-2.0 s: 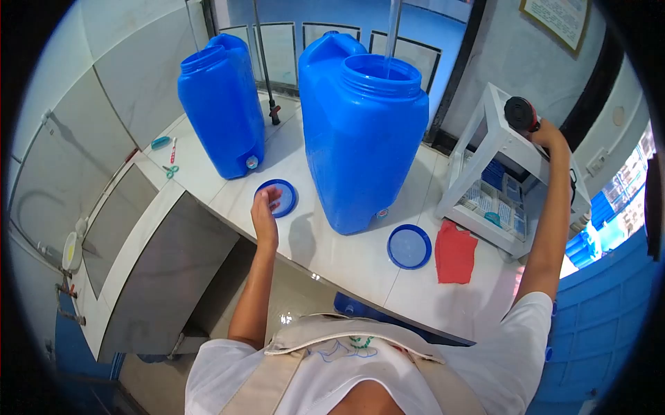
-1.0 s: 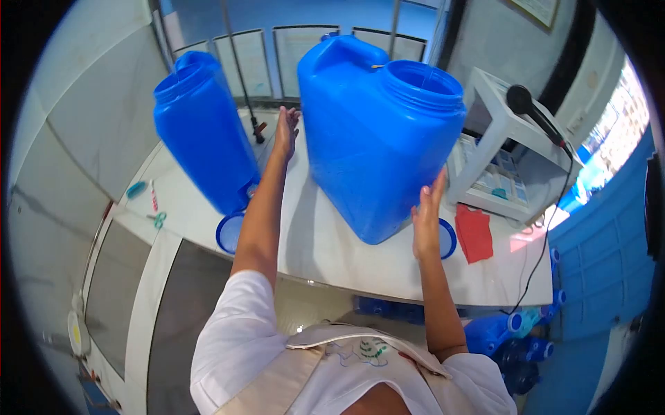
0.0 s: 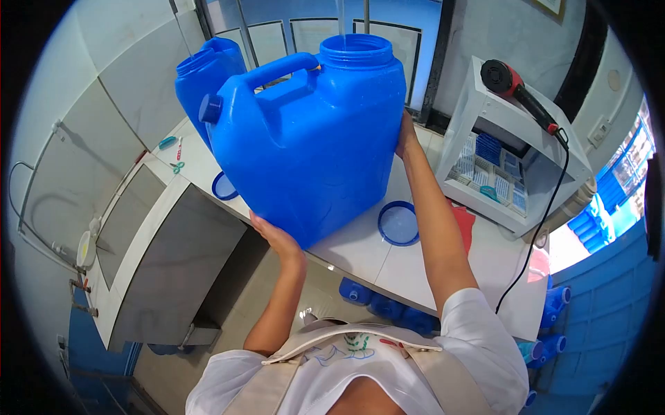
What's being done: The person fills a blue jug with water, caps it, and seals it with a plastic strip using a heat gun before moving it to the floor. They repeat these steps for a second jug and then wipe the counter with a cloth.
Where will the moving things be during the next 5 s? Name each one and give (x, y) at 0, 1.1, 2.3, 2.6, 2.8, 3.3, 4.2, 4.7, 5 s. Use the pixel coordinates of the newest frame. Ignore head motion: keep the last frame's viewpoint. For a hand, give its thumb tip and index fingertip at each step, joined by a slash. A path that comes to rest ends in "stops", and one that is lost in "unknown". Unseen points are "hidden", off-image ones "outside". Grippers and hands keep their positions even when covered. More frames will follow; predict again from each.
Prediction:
large blue water jug: (310, 145) (321, 155) stops
red and black heat gun: (513, 88) (513, 88) (513, 88) (513, 88) (513, 88) (513, 88) (501, 80) (518, 73) (586, 103)
small plastic shrink seal: hidden hidden (516, 191) (515, 179) (477, 188) (362, 175) (236, 120) stops
left hand: (257, 215)/(259, 199) (441, 230)/(448, 209) (459, 237)/(466, 225) (458, 230)/(461, 221) (475, 204)/(469, 198) (349, 185)/(348, 184) (223, 124)/(221, 122) (242, 130)/(215, 105) (243, 135)/(197, 99)
right hand: (397, 102)/(379, 104) (525, 194)/(523, 192) (517, 199)/(523, 198) (523, 187)/(523, 185) (493, 196)/(489, 195) (386, 191)/(377, 194) (508, 79)/(513, 65) (536, 97)/(539, 93) (582, 140)/(575, 131)

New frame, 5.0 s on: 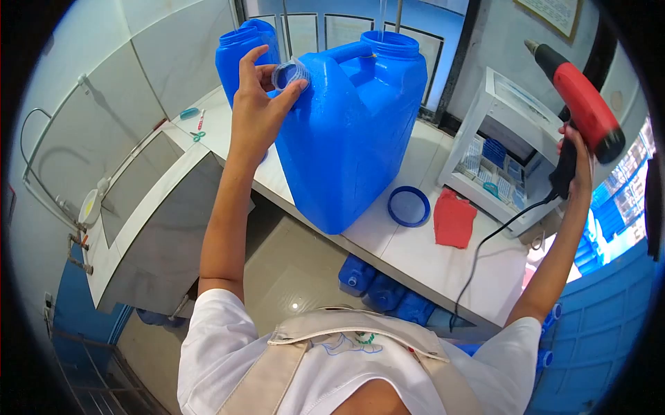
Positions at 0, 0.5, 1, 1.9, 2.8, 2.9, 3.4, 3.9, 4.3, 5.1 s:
large blue water jug: (351, 130) (351, 130) (351, 130) (351, 130) (348, 119) (345, 121) (333, 129) (344, 121) (344, 117) (354, 100)
red and black heat gun: (580, 109) (510, 163) (485, 122) (534, 144) (537, 110) (528, 107) stops
left hand: (309, 83)/(272, 50) (302, 87)/(250, 56) (293, 94)/(229, 65) (269, 96)/(253, 57) (337, 187)/(291, 164) (351, 191)/(298, 172) (346, 202)/(301, 190) (338, 197)/(305, 189) (269, 141)/(276, 132) (327, 77)/(316, 70)
right hand: (570, 130)/(565, 125) (469, 272)/(466, 218) (400, 244)/(407, 178) (480, 241)/(480, 194) (516, 86)/(513, 75) (444, 91)/(440, 85) (398, 126)/(397, 114) (396, 94)/(389, 93) (420, 104)/(406, 102) (373, 142)/(384, 143)

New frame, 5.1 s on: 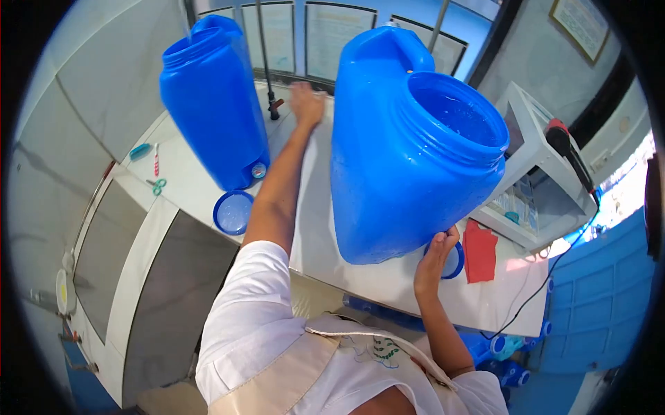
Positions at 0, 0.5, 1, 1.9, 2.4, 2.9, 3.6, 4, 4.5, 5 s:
round blue screw cap: (452, 260) (438, 255) (442, 254) (437, 262) (463, 256) (486, 242) (520, 91) (476, 118) (462, 119) (469, 116)
translucent white inner lid: (451, 260) (451, 260) (439, 254) (574, 255) (535, 148) (537, 150) (523, 143) hidden hidden hidden
left hand: (322, 93)/(304, 82) (302, 111)/(291, 106) (280, 116)/(284, 94) (548, 272)/(555, 255) (495, 142)/(494, 120) (520, 169)/(472, 120) (516, 172)/(477, 122) (506, 95)/(477, 44) (405, 49)/(391, 42) (463, 107)/(414, 90)
right hand: (446, 234)/(446, 221) (446, 245)/(454, 244) (448, 242)/(455, 246) (450, 277)/(447, 269) (487, 246)/(481, 236) (512, 233)/(502, 222) (533, 88)/(513, 79) (467, 75)/(448, 70) (561, 137)/(520, 141) (495, 91)/(466, 72)

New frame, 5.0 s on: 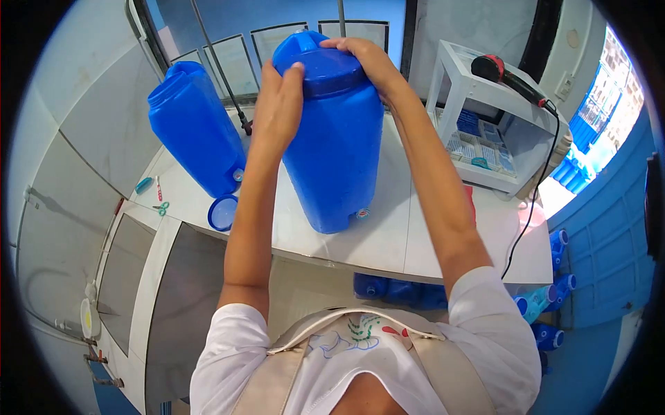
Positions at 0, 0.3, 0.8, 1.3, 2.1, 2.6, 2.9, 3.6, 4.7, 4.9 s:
large printed plastic seal strip: hidden hidden hidden (462, 137) (458, 147) (337, 87) (321, 79) (319, 81) (322, 84) (323, 84)
left hand: (290, 64)/(282, 70) (274, 61)/(286, 55) (444, 179)/(457, 161) (443, 176)/(448, 168) (459, 133)/(445, 119) (271, 68)/(274, 60) (267, 74)/(267, 69) (274, 79)/(271, 73) (297, 20)/(286, 10) (361, 50)/(344, 39)
right hand: (341, 44)/(325, 43) (349, 49)/(338, 53) (464, 136)/(464, 132) (463, 137)/(470, 129) (469, 140)/(462, 137) (413, 66)/(400, 58) (382, 52)/(358, 36) (341, 32)/(333, 25) (430, 13)/(417, 3) (505, 58)/(506, 50)

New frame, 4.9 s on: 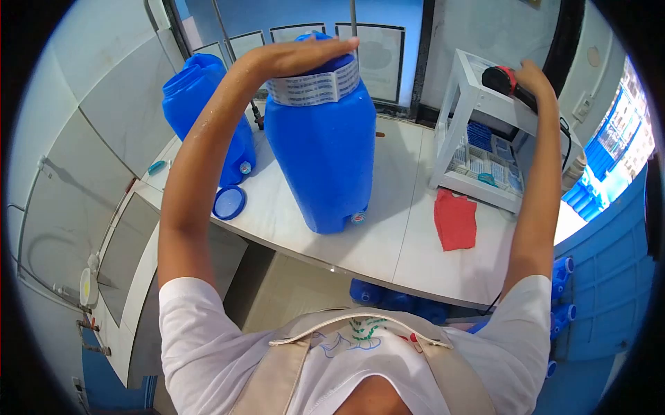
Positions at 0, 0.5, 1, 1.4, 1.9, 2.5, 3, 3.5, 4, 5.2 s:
red and black heat gun: (507, 83) (510, 76) (551, 117) (500, 123) (446, 13) outside (533, 72) (513, 117) (425, 233) (482, 60)
left hand: (351, 53)/(343, 43) (357, 55)/(348, 31) (314, 91)/(254, 63) (313, 99)/(257, 83) (309, 103)/(260, 85) (308, 105)/(264, 94) (311, 110)/(265, 96) (315, 108)/(270, 95) (235, 128)/(227, 107) (239, 87)/(260, 69)
right hand: (517, 70)/(519, 62) (522, 90)/(527, 87) (547, 163)/(532, 147) (514, 181)/(488, 172) (473, 42)/(464, 55) (419, 20)/(424, 53) (569, 137)/(538, 136) (531, 167)/(505, 162) (382, 297)/(391, 266) (510, 102)/(490, 105)

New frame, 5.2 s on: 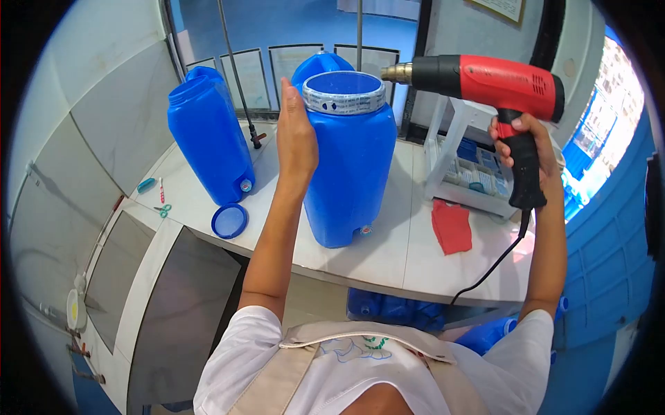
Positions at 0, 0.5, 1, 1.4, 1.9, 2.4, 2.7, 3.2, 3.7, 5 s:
red and black heat gun: (495, 89) (434, 8) (529, 72) (498, 97) (497, 101) (497, 101) (497, 101) (497, 101) (497, 101) (488, 94)
left hand: (289, 95)/(296, 82) (257, 81)/(241, 70) (394, 92)/(355, 70) (383, 102)/(366, 73) (360, 51)/(328, 40) (318, 87)/(319, 78) (316, 80)/(324, 73) (321, 74)/(332, 70) (259, 74)/(283, 64) (247, 173)/(255, 168)
right hand: (515, 121)/(499, 123) (455, 34)/(444, 42) (535, 96)/(536, 98) (508, 106)/(504, 96) (409, 46)/(388, 47) (364, 71)/(344, 68) (361, 69)/(353, 69) (362, 81)/(363, 81) (355, 69)/(363, 64) (498, 106)/(501, 101)

